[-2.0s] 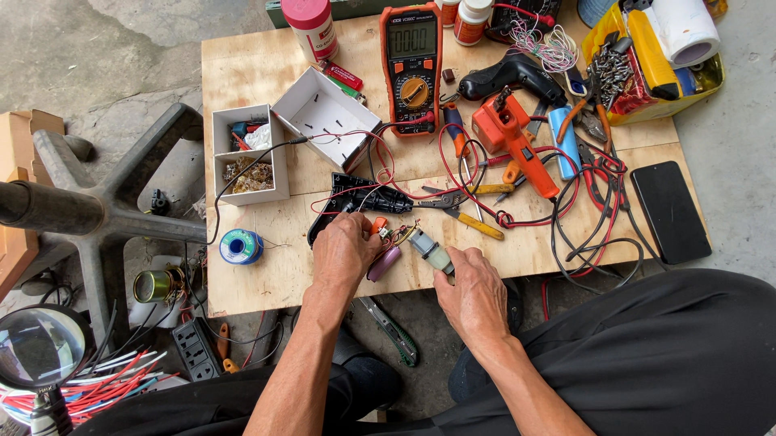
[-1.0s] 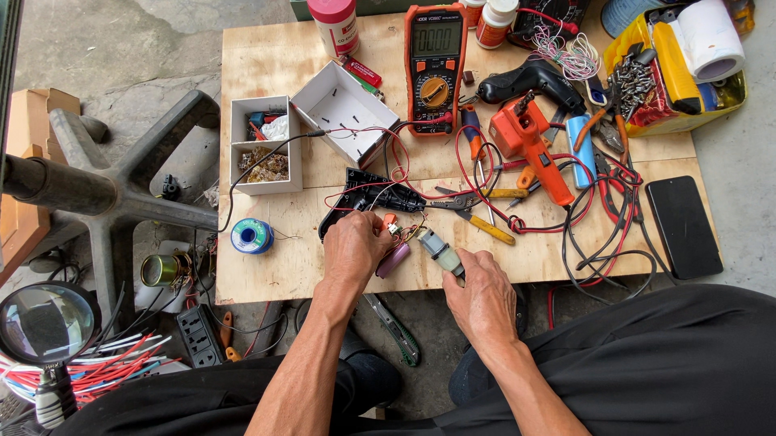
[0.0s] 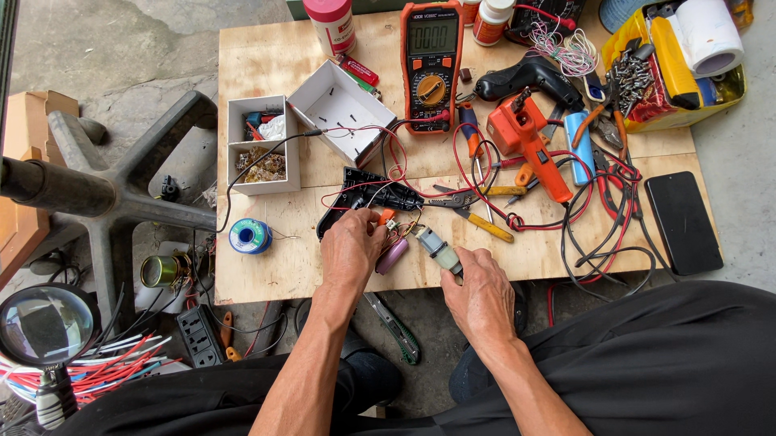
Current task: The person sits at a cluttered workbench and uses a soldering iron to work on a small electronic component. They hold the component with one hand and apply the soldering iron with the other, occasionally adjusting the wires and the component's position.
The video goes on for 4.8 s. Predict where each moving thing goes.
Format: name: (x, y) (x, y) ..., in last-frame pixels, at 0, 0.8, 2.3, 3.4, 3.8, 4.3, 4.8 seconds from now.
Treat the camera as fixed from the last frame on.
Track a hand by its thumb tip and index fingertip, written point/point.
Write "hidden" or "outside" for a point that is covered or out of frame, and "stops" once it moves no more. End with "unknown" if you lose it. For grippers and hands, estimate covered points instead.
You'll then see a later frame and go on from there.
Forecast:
left hand: (381, 229)/(378, 223) (379, 227)/(376, 220) (429, 250)/(435, 249) (444, 254)/(436, 252) (441, 253)/(429, 267) (437, 251)/(431, 260) (437, 250)/(438, 254)
right hand: (445, 274)/(456, 252) (443, 274)/(455, 255) (456, 287)/(448, 290) (494, 261)/(477, 279) (493, 261)/(478, 284) stops

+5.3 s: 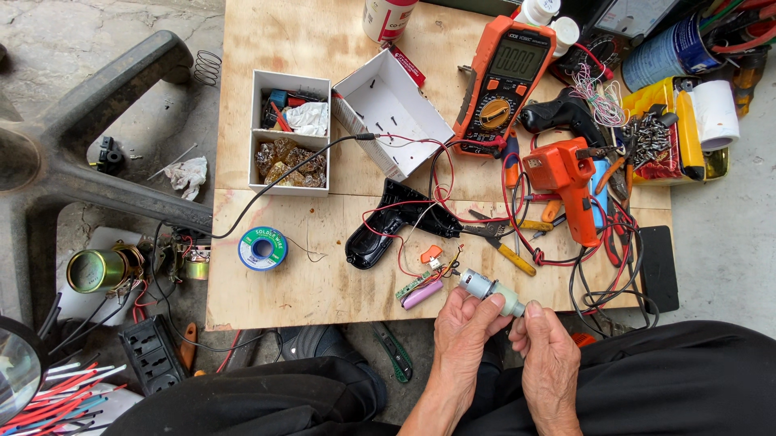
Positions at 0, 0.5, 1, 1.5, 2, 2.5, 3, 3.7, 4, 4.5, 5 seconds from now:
grey motor with pale green gearbox: (491, 292) (483, 289) (486, 285) (470, 276) (469, 279) (464, 282) (460, 280) (471, 287) stops
circuit board with pink battery and orange switch: (420, 289) (420, 289) (420, 289) (420, 289) (420, 289) (420, 289) (420, 289) (420, 289) (425, 275) stops
left hand: (499, 295)/(488, 294) (490, 289)/(483, 286) (486, 286)/(490, 282) (459, 274)/(472, 271) (453, 274)/(462, 271) (452, 275)/(471, 269) (445, 274)/(467, 269) (459, 288)/(464, 261) (455, 282)/(465, 260) (452, 278)/(467, 256) (466, 277)/(464, 271)
right hand: (535, 307)/(516, 337) (529, 304)/(497, 325) (515, 318)/(508, 327) (497, 317)/(508, 303) (486, 307)/(489, 288) (481, 311)/(483, 289) (474, 307)/(481, 288) (485, 329)/(498, 317) (488, 336)/(498, 333) (485, 338)/(493, 335) (490, 333)/(495, 314)

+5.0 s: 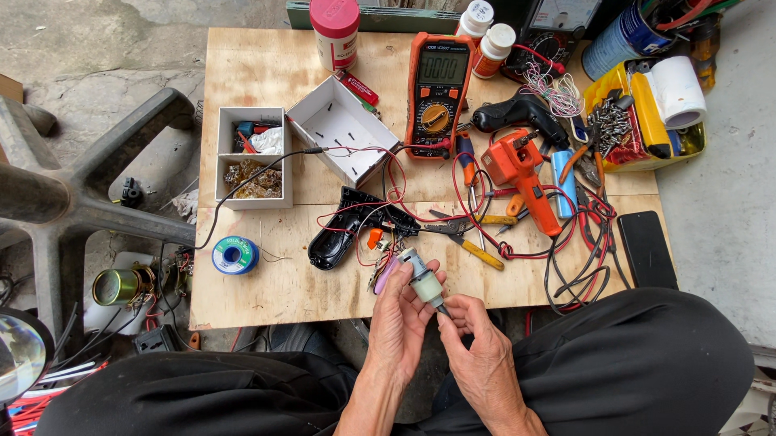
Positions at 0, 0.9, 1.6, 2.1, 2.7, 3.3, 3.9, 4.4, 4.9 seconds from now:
grey motor with pale green gearbox: (423, 279) (430, 278) (436, 280) (439, 281) (447, 291) (435, 284) (435, 286) (449, 280) (453, 280)
circuit board with pink battery and orange switch: (386, 272) (383, 269) (383, 268) (383, 266) (390, 275) (394, 267) (398, 267) (405, 263) (402, 254)
left hand: (409, 268)/(412, 264) (411, 267)/(413, 265) (406, 268)/(420, 267) (409, 269)/(422, 270) (415, 275)/(429, 270) (406, 273)/(418, 260) (406, 274)/(419, 265) (410, 278)/(424, 272) (413, 265)/(397, 239)
right hand: (441, 322)/(446, 303) (427, 301)/(439, 278) (455, 282)/(434, 291) (458, 284)/(441, 287) (464, 283)/(444, 285) (448, 299)/(449, 275) (443, 306)/(446, 282) (460, 288)/(451, 278) (472, 282)/(451, 286)

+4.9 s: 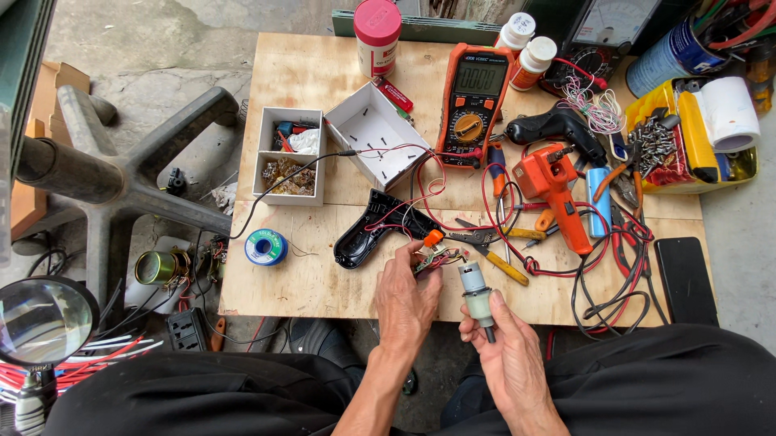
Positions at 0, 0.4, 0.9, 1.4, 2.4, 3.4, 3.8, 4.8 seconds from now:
grey motor with pale green gearbox: (475, 291) (476, 296) (469, 294) (470, 305) (471, 292) (459, 289) (460, 292) (462, 265)
circuit board with pink battery and orange switch: (426, 260) (411, 265) (406, 281) (410, 285) (407, 274) (409, 275) (424, 273) (420, 268)
left hand: (436, 272)/(422, 244) (407, 281)/(408, 254) (417, 287)/(399, 248) (434, 282)/(419, 257) (424, 261)/(417, 250) (426, 281)/(396, 243) (434, 278)/(429, 265) (409, 273)/(412, 271)
right hand: (495, 294)/(473, 296) (496, 295)/(471, 302) (490, 296)/(472, 284) (478, 296)/(478, 287) (452, 300)/(433, 265) (442, 296)/(438, 267) (442, 297)/(436, 267) (447, 263)/(442, 239)

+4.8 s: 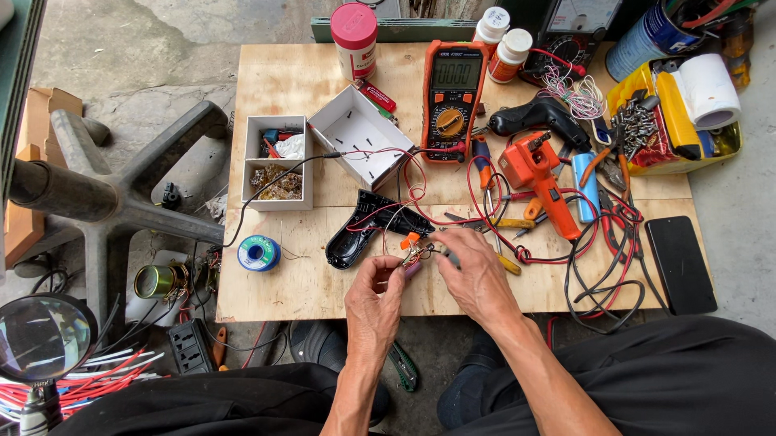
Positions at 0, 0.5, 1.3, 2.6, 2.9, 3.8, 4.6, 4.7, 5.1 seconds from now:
grey motor with pale green gearbox: (451, 257) (445, 253) (468, 259) stops
circuit board with pink battery and orange switch: (410, 263) (405, 264) (399, 275) (403, 277) (403, 277) (411, 273) (407, 277) stops
left hand: (399, 269)/(402, 266) (407, 288)/(418, 273) (384, 287)/(376, 266) (388, 278)/(392, 277) (389, 280)/(392, 271) (392, 280)/(398, 267) (403, 289)/(388, 259) (404, 288)/(387, 259) (404, 294)/(390, 261)
right hand: (437, 256)/(430, 234) (429, 258)/(424, 245) (428, 292)/(413, 273) (417, 269)/(419, 267) (416, 272)/(416, 272) (404, 298)/(403, 298) (412, 291)/(408, 299) stops

